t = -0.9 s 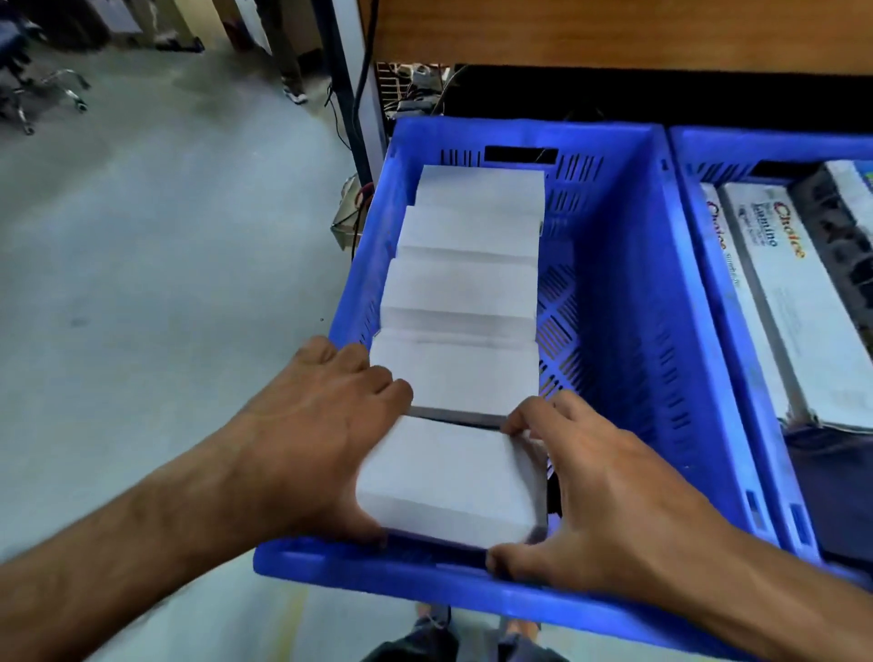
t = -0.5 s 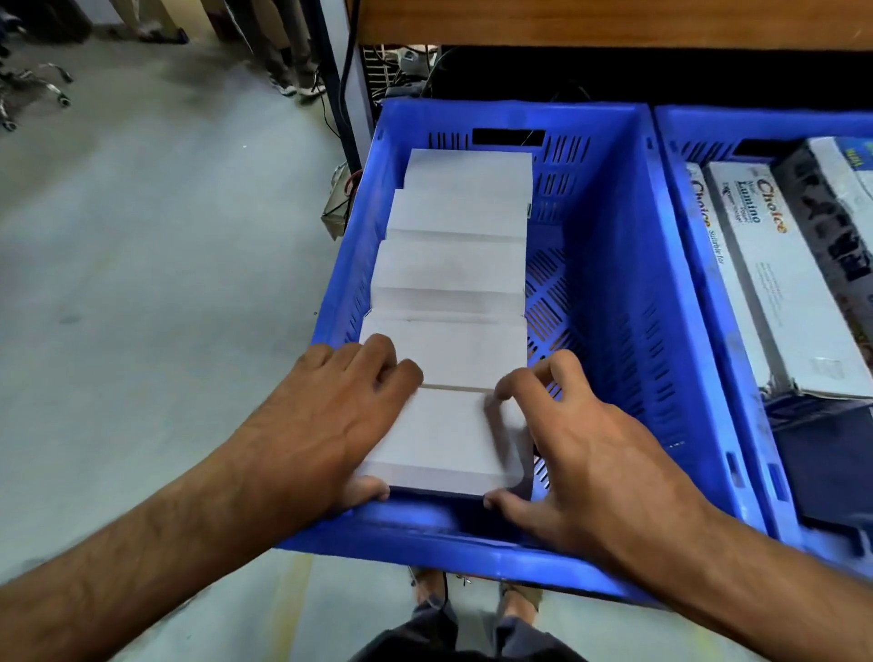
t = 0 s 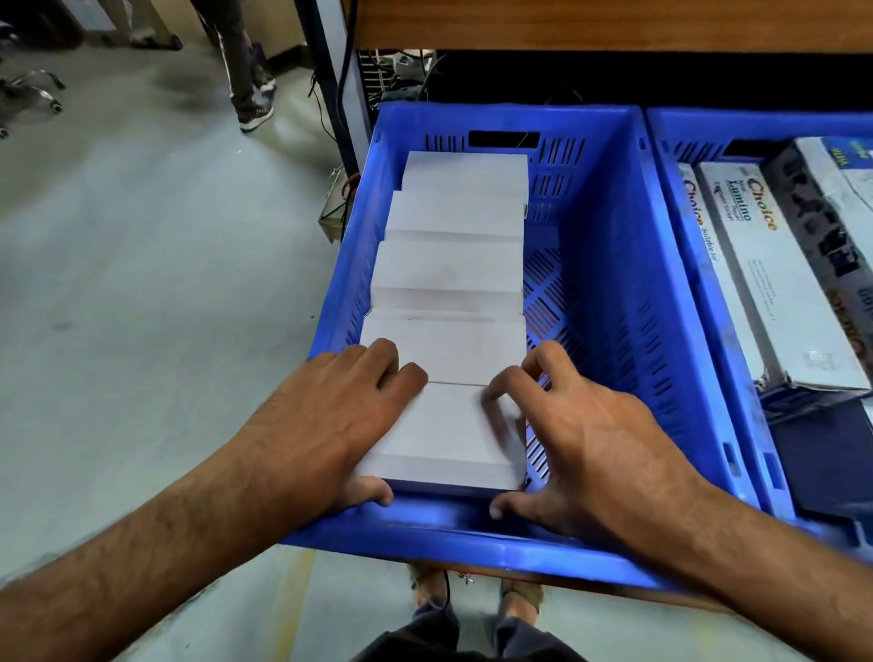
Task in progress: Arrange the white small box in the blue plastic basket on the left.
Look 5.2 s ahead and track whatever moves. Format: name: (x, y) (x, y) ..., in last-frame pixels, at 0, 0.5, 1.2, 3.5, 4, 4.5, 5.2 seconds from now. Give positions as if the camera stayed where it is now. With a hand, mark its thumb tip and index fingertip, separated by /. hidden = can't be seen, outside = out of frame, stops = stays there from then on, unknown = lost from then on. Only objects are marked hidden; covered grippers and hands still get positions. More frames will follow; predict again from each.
left hand: (401, 498)/(415, 390) (419, 507)/(426, 391) (496, 275)/(482, 210) (512, 218)/(490, 167) (508, 278)/(497, 218) (509, 304)/(495, 237) (514, 412)/(495, 299)
right hand: (493, 536)/(501, 409) (481, 533)/(500, 396) (512, 273)/(532, 228) unknown

